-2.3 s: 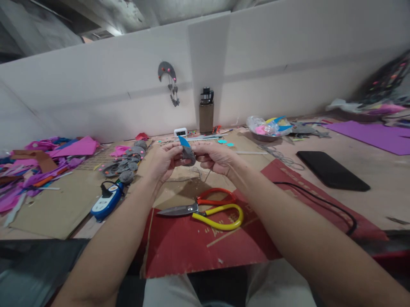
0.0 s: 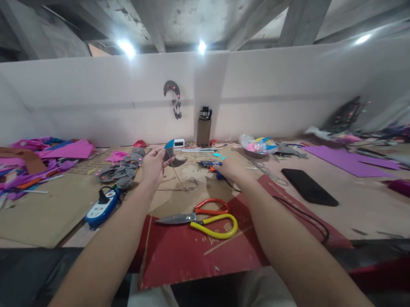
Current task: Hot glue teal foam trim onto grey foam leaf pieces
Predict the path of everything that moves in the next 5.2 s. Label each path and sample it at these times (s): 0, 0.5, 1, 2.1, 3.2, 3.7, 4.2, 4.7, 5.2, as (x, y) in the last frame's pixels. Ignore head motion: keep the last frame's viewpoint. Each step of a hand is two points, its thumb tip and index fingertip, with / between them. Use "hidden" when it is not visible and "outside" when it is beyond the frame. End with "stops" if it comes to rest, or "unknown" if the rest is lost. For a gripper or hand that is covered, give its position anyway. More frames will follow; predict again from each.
grey crescent piece with teal tip and trailing string: (171, 154) (171, 156) (171, 157) (171, 157) (170, 156) (174, 155) (181, 155) (185, 158) (186, 159)
blue hot glue gun: (213, 166) (209, 146) hidden (188, 153) (200, 152) (222, 167) stops
left hand: (165, 148)/(166, 150) (167, 150)/(168, 150) (167, 150)/(167, 151) (167, 150)/(168, 151) (165, 149)/(165, 150) (169, 150)/(170, 150) (179, 154)/(179, 153) (184, 154)/(181, 155) (184, 156)/(181, 156)
right hand: (213, 165)/(218, 167) (209, 160)/(210, 156) unknown

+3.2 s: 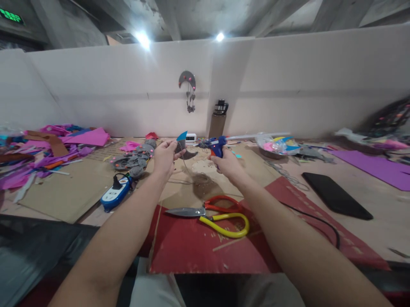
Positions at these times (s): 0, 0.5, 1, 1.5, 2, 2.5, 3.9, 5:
grey crescent piece with teal tip and trailing string: (182, 148) (186, 147) (194, 148) (198, 151) (199, 152) (201, 153) (200, 161) (199, 157)
blue hot glue gun: (216, 145) (239, 162) stops
left hand: (178, 140)/(178, 142) (182, 141)/(182, 142) (192, 146)/(192, 145) (197, 147)/(194, 148) (198, 149)/(194, 148) (198, 150)/(196, 148) (200, 148)/(200, 150) (201, 151)/(201, 149)
right hand: (210, 156)/(212, 152) (215, 153)/(218, 156) (195, 153)/(199, 153) (206, 146)/(206, 149) (207, 147)/(204, 149) (208, 147)/(206, 150) (204, 149)/(204, 153) (206, 150)/(206, 148)

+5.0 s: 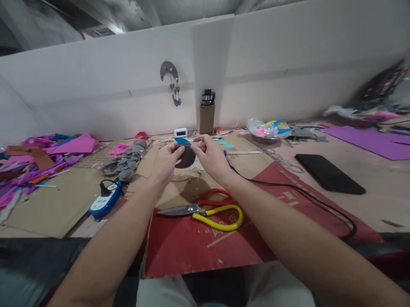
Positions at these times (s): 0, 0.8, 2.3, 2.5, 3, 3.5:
grey crescent piece with teal tip and trailing string: (187, 153) (189, 154) (187, 153) (187, 153) (188, 152) (173, 147)
left hand: (188, 147)/(188, 144) (184, 147)/(186, 146) (185, 146)/(185, 144) (185, 145)/(183, 145) (185, 146)/(185, 145) (168, 140)/(167, 141)
right hand: (193, 146)/(193, 143) (194, 145)/(191, 142) (195, 144)/(195, 146) (195, 144)/(195, 147) (195, 144)/(197, 147) (194, 152)/(194, 161)

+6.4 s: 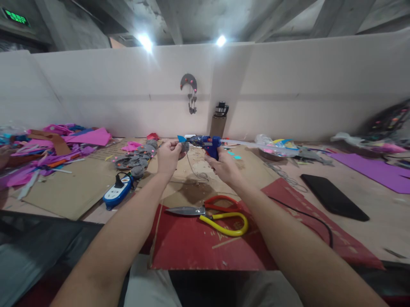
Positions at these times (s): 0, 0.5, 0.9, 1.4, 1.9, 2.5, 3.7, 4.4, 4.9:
grey crescent piece with teal tip and trailing string: (183, 146) (184, 145) (184, 146) (185, 146) (184, 145) (189, 145) (203, 155) stops
blue hot glue gun: (210, 144) (209, 145) (208, 145) (208, 145) (214, 143) (226, 165) hidden hidden hidden
left hand: (182, 143)/(183, 142) (183, 143)/(184, 142) (184, 145)/(186, 144) (184, 144)/(185, 144) (182, 142)/(182, 141) (187, 144)/(188, 143) (203, 150)/(201, 149) stops

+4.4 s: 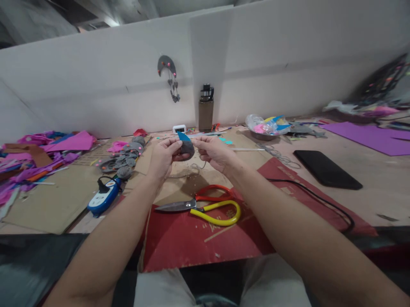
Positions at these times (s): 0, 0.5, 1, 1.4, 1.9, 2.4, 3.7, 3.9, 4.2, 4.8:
grey crescent piece with teal tip and trailing string: (186, 146) (187, 147) (186, 146) (186, 147) (182, 146) (183, 145) (182, 141) stops
left hand: (185, 142)/(183, 142) (184, 141)/(184, 141) (180, 140)/(180, 139) (179, 140)/(179, 138) (176, 140)/(178, 137) (179, 138)/(178, 138) (183, 139)/(182, 137) (183, 139)/(183, 138) (181, 139)/(180, 137) (178, 137)/(175, 140)
right hand: (189, 140)/(195, 144) (191, 143)/(198, 145) (189, 139)/(194, 141) (190, 140)/(194, 142) (185, 146)/(183, 142) (187, 147)/(185, 149) (185, 150)/(181, 143) (185, 152)/(178, 144) stops

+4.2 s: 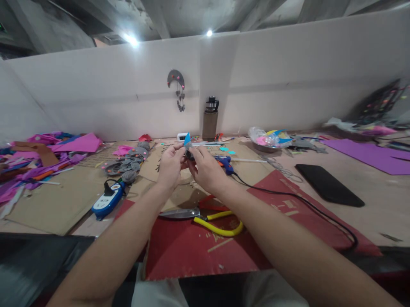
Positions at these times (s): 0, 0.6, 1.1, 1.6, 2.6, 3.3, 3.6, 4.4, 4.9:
grey crescent piece with teal tip and trailing string: (188, 149) (186, 149) (171, 144) (171, 143) (177, 147) stops
blue hot glue gun: (225, 163) (225, 163) (220, 162) (217, 161) hidden (194, 144) (196, 144) stops
left hand: (189, 147)/(188, 145) (185, 145)/(183, 147) (163, 139)/(161, 143) (162, 139)/(161, 143) (171, 143)/(168, 146) (171, 143)/(171, 144) stops
right hand: (190, 161)/(185, 152) (190, 162)/(184, 152) (201, 154)/(205, 164) (220, 168)/(223, 168) unknown

